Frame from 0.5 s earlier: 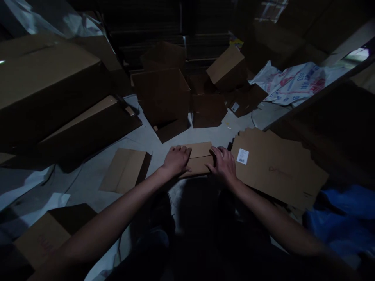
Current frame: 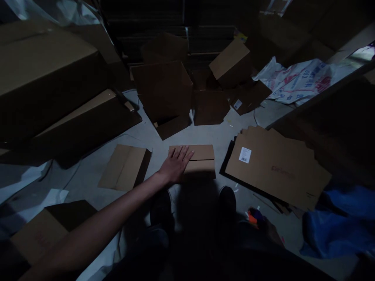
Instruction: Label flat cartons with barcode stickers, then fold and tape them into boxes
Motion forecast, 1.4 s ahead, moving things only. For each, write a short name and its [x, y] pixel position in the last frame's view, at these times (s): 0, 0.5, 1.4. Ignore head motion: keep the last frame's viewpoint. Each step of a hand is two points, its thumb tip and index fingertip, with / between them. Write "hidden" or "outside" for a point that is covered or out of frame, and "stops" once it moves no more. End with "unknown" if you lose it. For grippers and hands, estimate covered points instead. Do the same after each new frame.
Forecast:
small brown cardboard box: [192, 162] [194, 168] [186, 167]
left hand: [189, 176]/[193, 152] [172, 179]/[195, 163] [189, 161]/[189, 172]

